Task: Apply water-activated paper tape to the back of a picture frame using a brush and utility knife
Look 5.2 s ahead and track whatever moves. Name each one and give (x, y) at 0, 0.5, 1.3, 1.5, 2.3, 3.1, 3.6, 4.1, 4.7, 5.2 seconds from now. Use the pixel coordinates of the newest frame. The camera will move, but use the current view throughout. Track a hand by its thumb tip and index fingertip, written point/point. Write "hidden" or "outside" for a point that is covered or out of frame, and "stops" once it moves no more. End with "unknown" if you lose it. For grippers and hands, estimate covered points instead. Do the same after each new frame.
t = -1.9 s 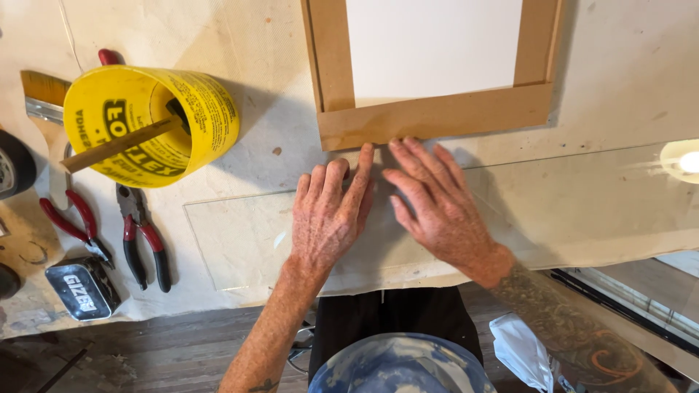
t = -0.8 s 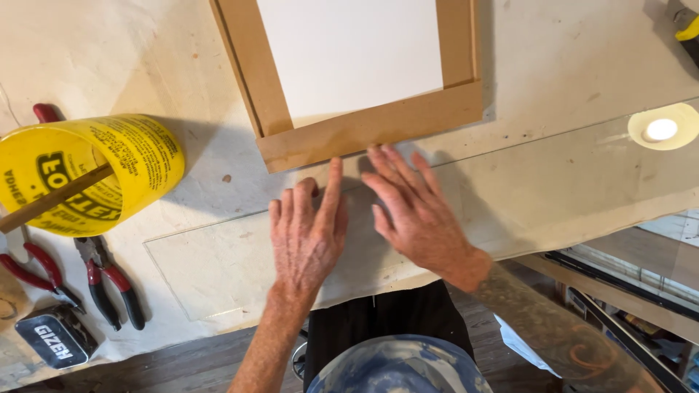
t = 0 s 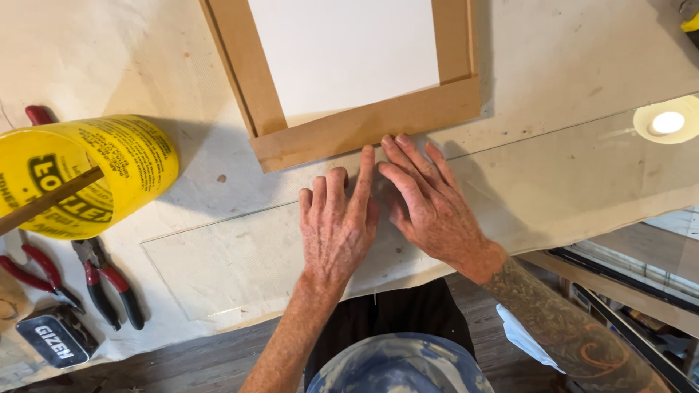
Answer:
left hand: (362, 194)/(365, 150) (358, 189)/(355, 150) (296, 209)/(268, 173) (244, 178)/(242, 158) (204, 95)/(205, 85) (218, 96)/(215, 67) (206, 91)/(212, 72) (212, 92)/(214, 68) (208, 97)/(213, 72) (280, 108)/(278, 99)
right hand: (398, 187)/(384, 165) (410, 184)/(408, 154) (459, 162)/(491, 105) (505, 86)/(516, 58) outside outside outside outside (502, 10)/outside (399, 106)/(387, 85)

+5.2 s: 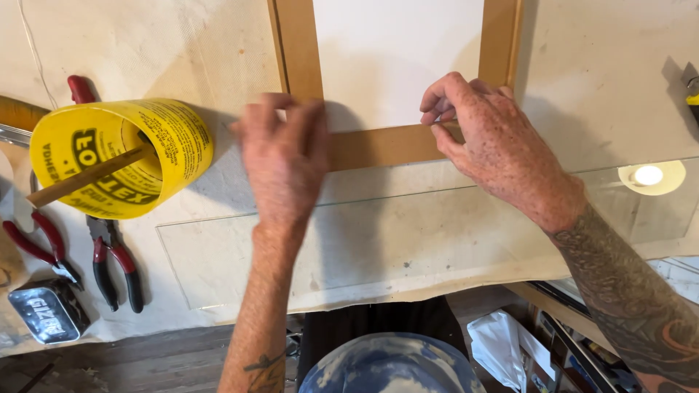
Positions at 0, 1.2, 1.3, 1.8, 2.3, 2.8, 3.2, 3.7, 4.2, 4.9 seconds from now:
left hand: (321, 117)/(321, 108) (367, 127)/(360, 127) (367, 127)/(359, 127) (362, 125)/(357, 126) (370, 131)/(364, 128) (369, 132)/(363, 130) (372, 128)/(364, 125) (371, 130)/(364, 131) stops
right hand: (435, 133)/(429, 112) (420, 125)/(421, 115) (419, 125)/(418, 117) (413, 137)/(415, 114) (409, 129)/(409, 116) (409, 137)/(406, 120) (409, 128)/(410, 120) (538, 97)/(535, 87) (514, 117)/(523, 110) (517, 124)/(528, 110)

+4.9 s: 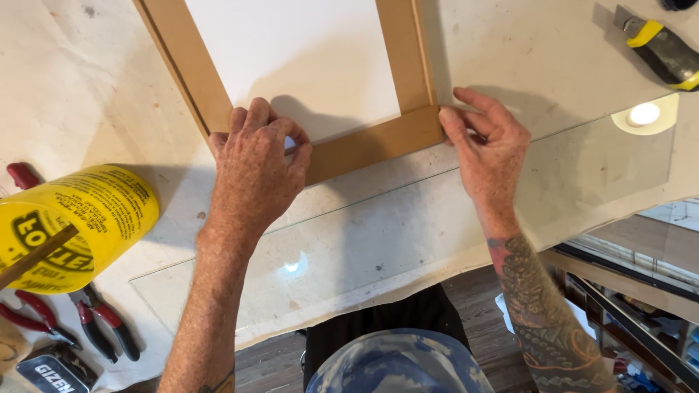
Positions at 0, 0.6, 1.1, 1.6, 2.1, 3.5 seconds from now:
brown paper tape strip: (334, 157) (336, 158) (333, 159) (338, 152) (335, 153) (326, 244)
left hand: (304, 147)/(301, 151) (305, 147)/(301, 152) (303, 145)/(303, 145) (165, 184)/(175, 172) (180, 132)/(166, 115) outside/(505, 336)
right hand: (444, 112)/(455, 94) (446, 122)/(459, 104) (445, 121)/(455, 103) (451, 61)/(448, 44) (442, 43)/(436, 26) (589, 339)/(564, 176)

